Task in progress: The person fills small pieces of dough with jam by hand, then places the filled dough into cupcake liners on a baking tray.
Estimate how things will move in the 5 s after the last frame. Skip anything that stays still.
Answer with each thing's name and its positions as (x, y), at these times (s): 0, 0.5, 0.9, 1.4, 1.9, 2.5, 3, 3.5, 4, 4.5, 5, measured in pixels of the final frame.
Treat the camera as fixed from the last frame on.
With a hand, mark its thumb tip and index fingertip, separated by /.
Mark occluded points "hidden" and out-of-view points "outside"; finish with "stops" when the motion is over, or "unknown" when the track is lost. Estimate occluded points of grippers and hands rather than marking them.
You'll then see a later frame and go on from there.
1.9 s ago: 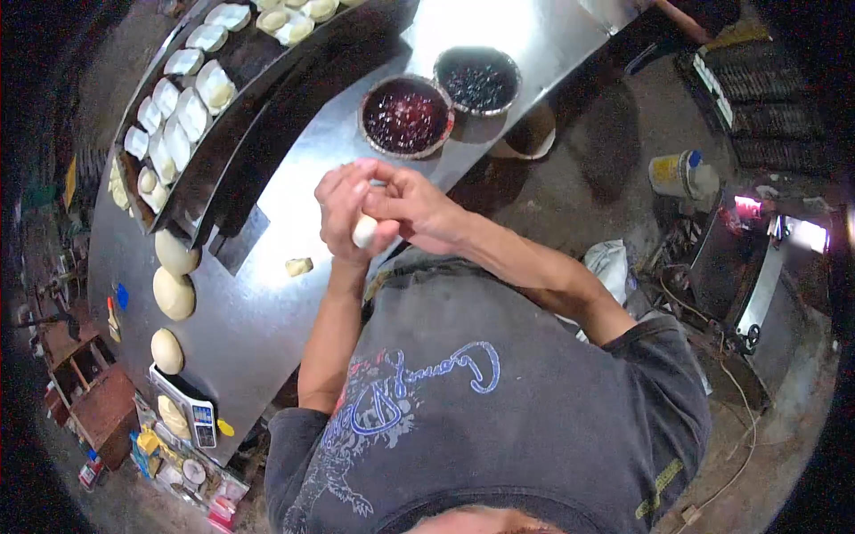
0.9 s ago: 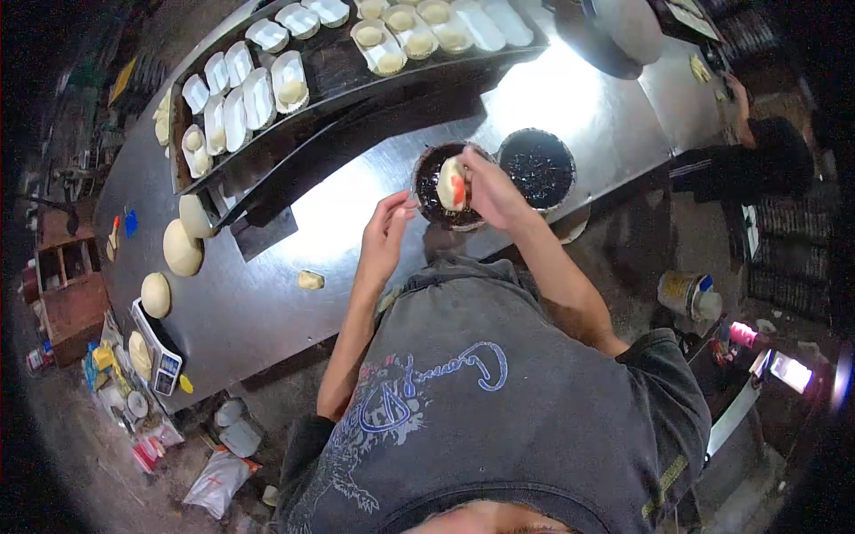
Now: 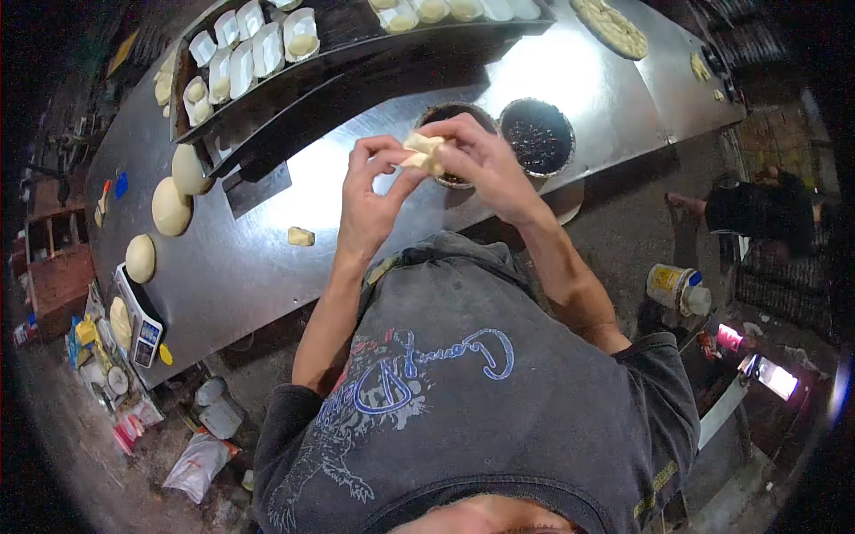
small dough piece with red jam: (423, 152) (313, 229) (279, 238) (262, 223) (256, 191) (245, 123) (243, 79) stops
small dough piece with dark jam: (301, 236) (301, 236) (301, 236) (301, 236) (301, 236) (301, 236) (302, 237) (269, 228) (335, 189) (404, 223) (539, 135)
left hand: (415, 168)/(416, 158) (284, 209)/(316, 207) (265, 252)/(256, 221) (209, 229)/(260, 224) (209, 205)/(206, 181) (163, 215)/(168, 204) (167, 222)/(172, 209) (202, 229)/(223, 205) (267, 237)/(259, 180) (439, 252)/(417, 170) (445, 190)/(448, 172)
right hand: (433, 155)/(426, 137) (300, 263)/(296, 239) (252, 239)/(261, 225) (240, 228)/(245, 207) (232, 193)/(239, 187) (210, 75)/(214, 58) (274, 228)/(271, 223) (259, 242)/(242, 225) (315, 222)/(322, 195) (417, 195)/(406, 196) (542, 131)/(546, 133)

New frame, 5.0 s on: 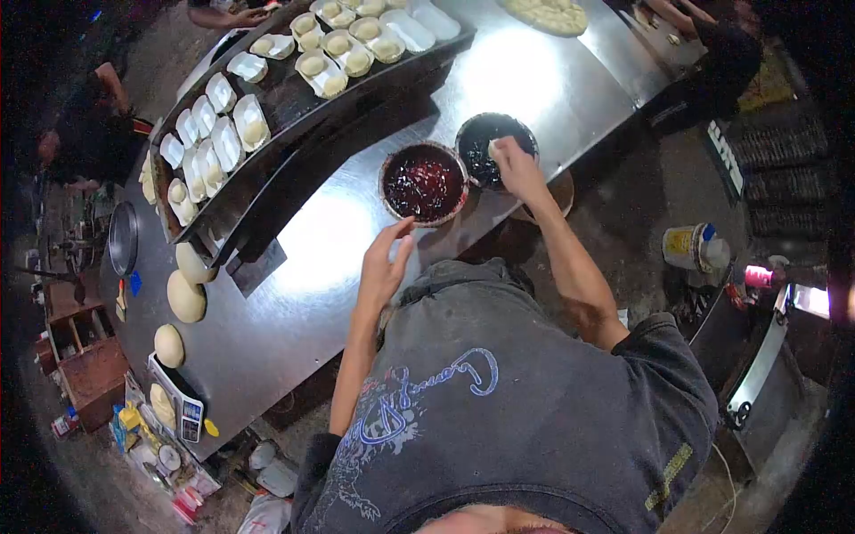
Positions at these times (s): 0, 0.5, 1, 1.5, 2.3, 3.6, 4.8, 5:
small dough piece with dark jam: (497, 150) (479, 159) (389, 134) (354, 195) (283, 343) (213, 320) (268, 318) (326, 300)
left hand: (411, 239)/(411, 220) (390, 200)/(392, 189) (404, 160)/(396, 140) (344, 210)/(366, 196) (266, 342)/(258, 304) (191, 331)/(203, 310) (231, 324)/(229, 299) (213, 320)/(208, 299)
right hand: (493, 149)/(500, 148) (476, 132)/(473, 148) (413, 132)/(383, 111) (362, 217)/(357, 191) (278, 345)/(276, 336) (215, 339)/(205, 323) (254, 309)/(262, 312) (303, 300)/(312, 304)

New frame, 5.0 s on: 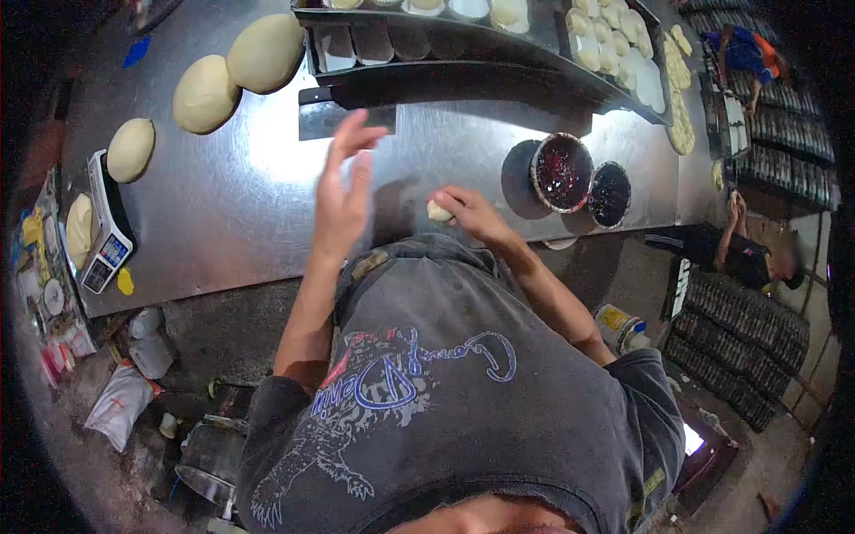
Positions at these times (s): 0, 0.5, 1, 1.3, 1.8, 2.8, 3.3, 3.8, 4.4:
small dough piece with dark jam: (440, 210) (422, 160) (427, 100) outside outside stops
left hand: (369, 152)/(365, 118) (264, 140)/(274, 123) (276, 141)/(286, 123) (259, 143)/(269, 127) (231, 143)/(239, 129) (513, 250)/(519, 239) (445, 234)/(439, 204) (497, 169)/(468, 139) unknown
right hand: (437, 199)/(430, 206) (417, 157)/(415, 148) (421, 94)/(409, 82) outside outside (451, 275)/(446, 262) (570, 236)/(557, 223) (667, 179)/(660, 174) (668, 116)/(675, 116)

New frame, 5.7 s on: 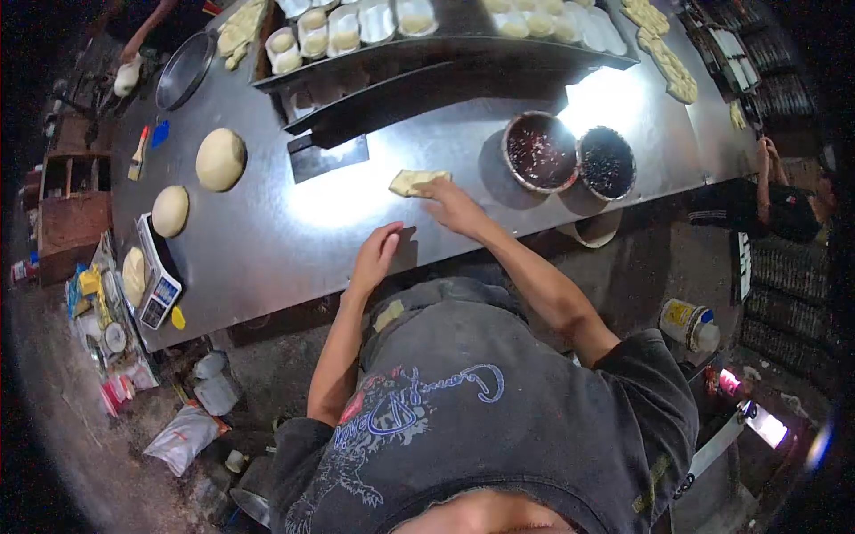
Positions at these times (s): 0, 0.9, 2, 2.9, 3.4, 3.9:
small dough piece with dark jam: (440, 179) (517, 196) (590, 154) (506, 157) (392, 216) (387, 190)
left hand: (395, 234)/(398, 224) (448, 216)/(437, 185) (538, 183)/(537, 171) (504, 169)/(506, 151) (374, 190)/(395, 194) (364, 191)/(388, 166)
right hand: (425, 201)/(419, 188) (519, 204)/(522, 187) (592, 148)/(589, 150) (523, 171)/(515, 166) (386, 234)/(388, 215) (378, 181)/(394, 164)

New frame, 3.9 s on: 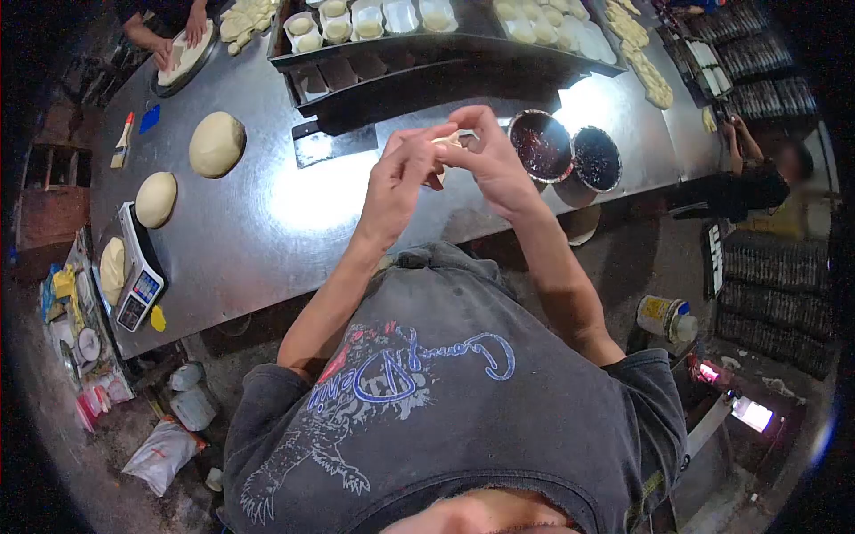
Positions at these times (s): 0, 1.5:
small dough piece with dark jam: (445, 150) outside
left hand: (427, 146)/(444, 129) (284, 79)/(297, 77)
right hand: (441, 138)/(449, 128) outside

